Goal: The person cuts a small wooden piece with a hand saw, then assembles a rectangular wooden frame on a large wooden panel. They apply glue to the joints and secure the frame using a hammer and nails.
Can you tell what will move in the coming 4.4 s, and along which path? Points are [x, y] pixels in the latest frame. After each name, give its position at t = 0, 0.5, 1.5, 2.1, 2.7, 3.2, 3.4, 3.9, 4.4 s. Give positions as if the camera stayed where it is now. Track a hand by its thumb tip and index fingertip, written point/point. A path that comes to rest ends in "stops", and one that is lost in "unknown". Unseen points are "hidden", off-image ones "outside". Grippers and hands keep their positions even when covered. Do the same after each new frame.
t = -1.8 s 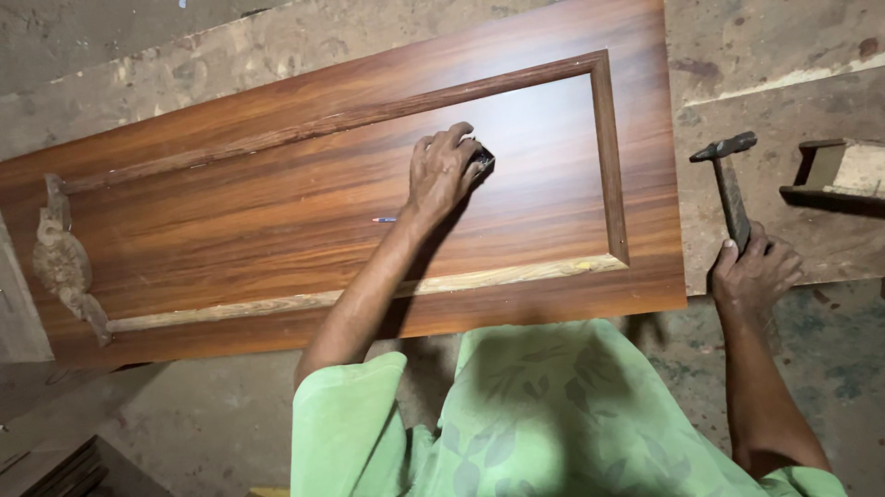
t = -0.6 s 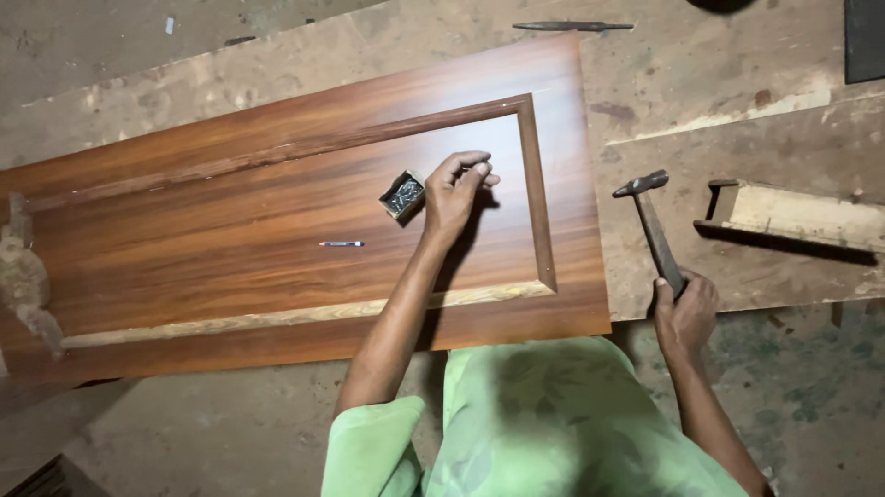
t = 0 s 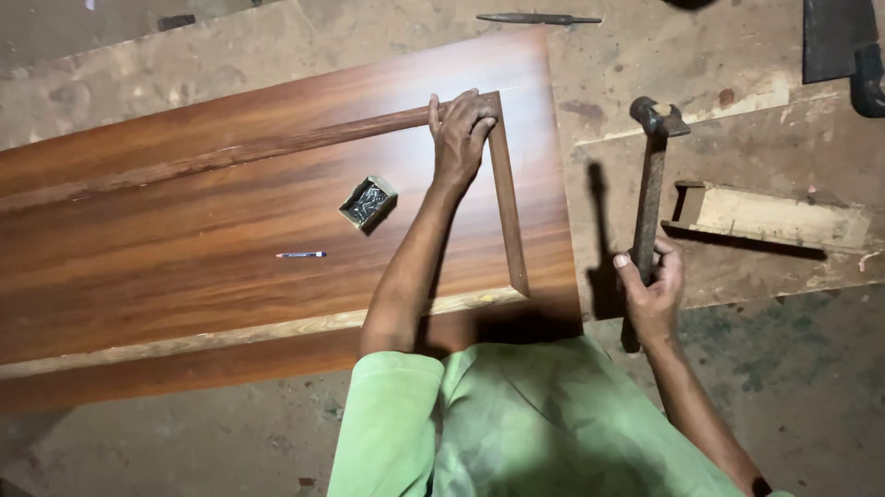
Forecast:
hammer with wooden handle: [649, 200] [608, 187] [548, 159] [554, 153] [594, 179] [630, 200] [630, 198] [633, 200] [623, 194]
left hand: [491, 118]/[494, 119] [491, 120]/[492, 118] [505, 144]/[474, 87] [504, 145]/[473, 88] [476, 144]/[454, 102] [358, 190]/[363, 178] [369, 191]/[367, 181] [375, 180]/[366, 170] [444, 197]/[439, 193]
right hand: [621, 257]/[643, 244] [612, 234]/[626, 203] [573, 209]/[569, 172] [576, 200]/[573, 164] [602, 225]/[611, 200] [627, 247]/[649, 225] [628, 246]/[651, 224] [628, 260]/[656, 235] [614, 259]/[632, 256]

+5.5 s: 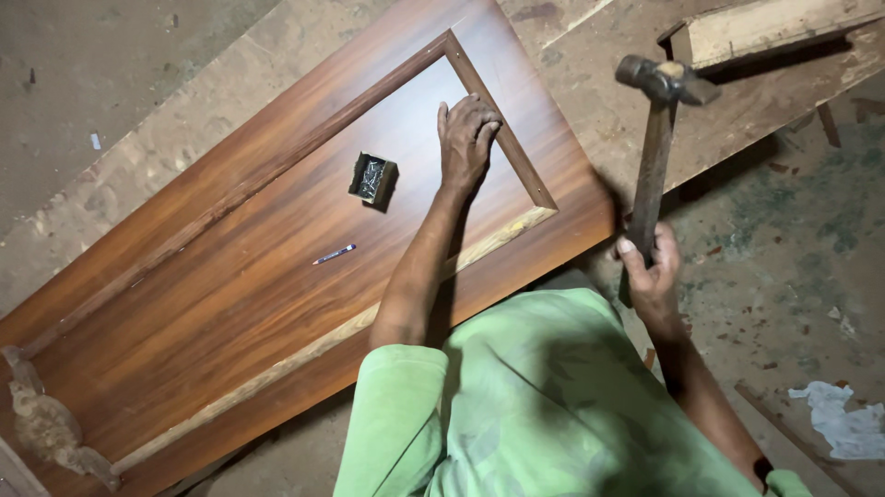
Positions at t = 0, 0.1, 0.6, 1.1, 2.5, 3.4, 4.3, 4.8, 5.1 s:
hammer with wooden handle: [651, 173] [637, 176] [550, 173] [560, 161] [641, 73] [683, 115] stops
short mitred wooden moulding strip: [502, 127] [502, 127] [502, 127] [502, 127] [397, 119] [449, 214] [479, 208] [490, 219] [494, 224]
left hand: [493, 123]/[496, 124] [493, 123]/[496, 124] [492, 127]/[493, 119] [507, 144]/[487, 106] [395, 148]/[398, 147] [442, 225]/[421, 209] [473, 277]/[465, 270] [489, 285]/[482, 282] [495, 286]/[490, 284]
right hand: [623, 238]/[634, 223] [620, 227]/[633, 203] [573, 209]/[569, 174] [577, 208]/[580, 174] [650, 134]/[664, 102] [513, 168]/[470, 159] [543, 54]/[517, 38] outside outside

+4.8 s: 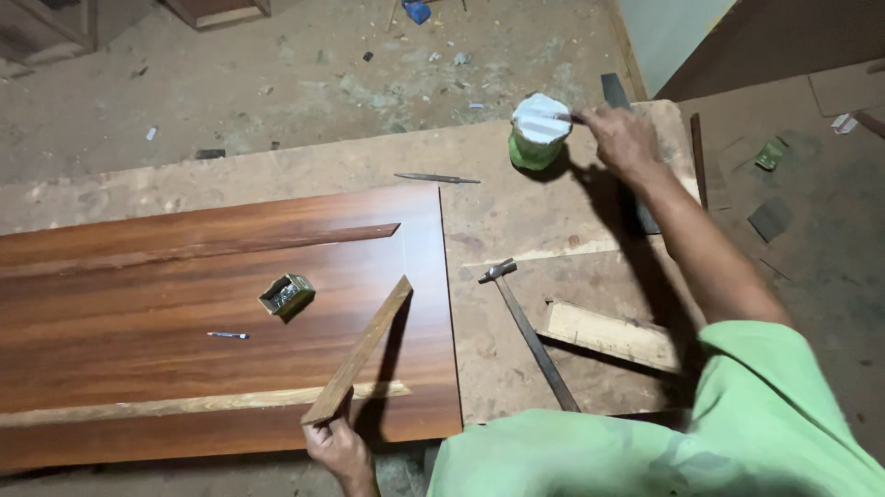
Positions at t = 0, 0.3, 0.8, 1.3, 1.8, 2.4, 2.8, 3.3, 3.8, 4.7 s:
short mitred wooden moulding strip: [362, 351] [363, 356] [371, 357] [390, 346] stops
thin glue spreader stick: [575, 119] [557, 123] [577, 122] [567, 154] [404, 312] [412, 293] [417, 277] [416, 272] [417, 255] [421, 278]
left hand: [331, 407]/[328, 402] [336, 412]/[333, 407] [345, 415]/[344, 409] [367, 420]/[367, 406] [367, 413]/[370, 401] [375, 414]/[380, 402] [375, 413]/[382, 400] [372, 415]/[377, 403] stops
right hand: [604, 128]/[582, 116] [575, 122]/[563, 119] [596, 125]/[590, 117] [592, 171]/[586, 164] [444, 314]/[431, 299] [452, 299]/[437, 287] [455, 283]/[441, 270] [452, 277]/[438, 264] [450, 267]/[438, 255] [453, 285]/[445, 270]

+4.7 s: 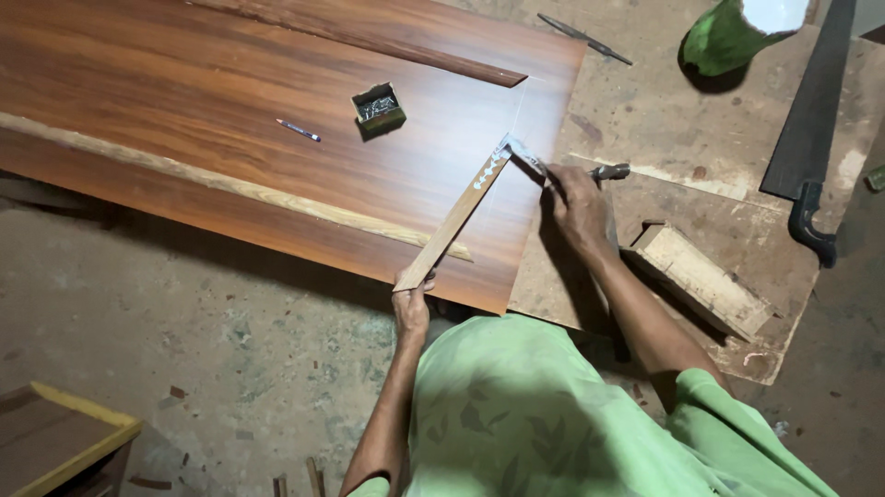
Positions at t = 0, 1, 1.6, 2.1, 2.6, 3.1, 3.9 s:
short mitred wooden moulding strip: [458, 215] [463, 206] [465, 203] [463, 203] [463, 199] [465, 198] [460, 192]
thin glue spreader stick: [534, 163] [522, 171] [516, 186] [490, 193] [498, 198] [475, 206] [471, 237]
left hand: [416, 273]/[423, 264] [424, 266]/[429, 261] [424, 266]/[427, 259] [424, 265]/[429, 259] [426, 262]/[430, 255] [428, 261]/[430, 252] [431, 251]/[432, 240]
right hand: [553, 184]/[552, 165] [541, 200]/[537, 181] [542, 207]/[531, 187] [527, 204]/[509, 189] [523, 216]/[509, 200] [511, 229]/[491, 211] [508, 265]/[492, 241]

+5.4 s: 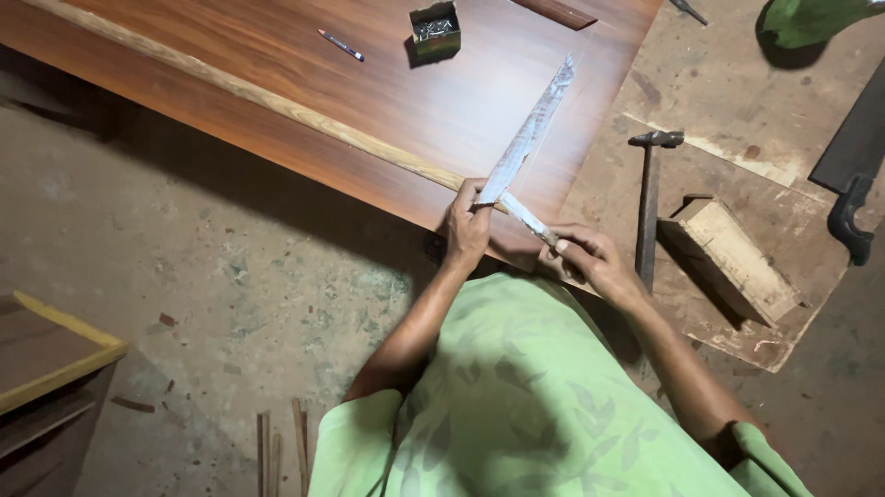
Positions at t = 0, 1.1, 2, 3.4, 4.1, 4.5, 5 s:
short mitred wooden moulding strip: [526, 137] [528, 131] [506, 178] [571, 143] [557, 194] [520, 139] [524, 102]
thin glue spreader stick: [532, 222] [557, 171] [848, 145] outside hidden hidden hidden
left hand: [488, 193]/[490, 184] [490, 193]/[494, 183] [467, 228]/[473, 217] [523, 200]/[525, 195] [501, 184]/[527, 149] [497, 154]/[524, 131] [499, 116]/[535, 127]
right hand: [560, 242]/[548, 230] [565, 209]/[564, 183] [820, 181]/[836, 157] [678, 149]/[690, 115] [531, 194]/[563, 165] [520, 203]/[545, 190] [488, 163]/[517, 154]

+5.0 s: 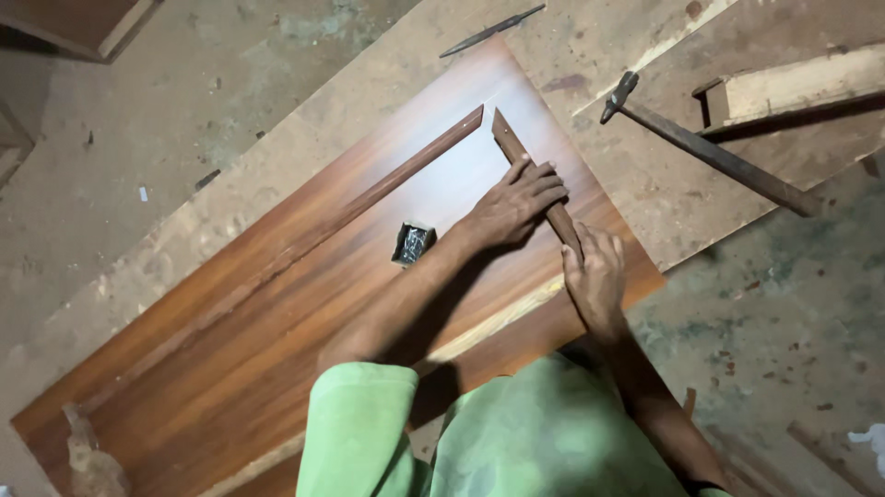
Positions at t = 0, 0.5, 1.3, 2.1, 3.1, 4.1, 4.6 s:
hammer with wooden handle: [702, 149] [702, 149] [702, 149] hidden hidden hidden [748, 172]
short mitred wooden moulding strip: [538, 189] [532, 183] [526, 179] [527, 206] [526, 202] [544, 192] [540, 177]
left hand: [534, 214]/[564, 190] [551, 213]/[547, 177] [539, 235]/[543, 193] [536, 241]/[535, 204] [529, 236]/[535, 202] [561, 223]/[538, 178] [560, 179]/[532, 138]
right hand: [569, 249]/[579, 222] [562, 241]/[569, 214] [556, 251]/[564, 224] [600, 296]/[598, 285] [591, 286]/[592, 282] unknown

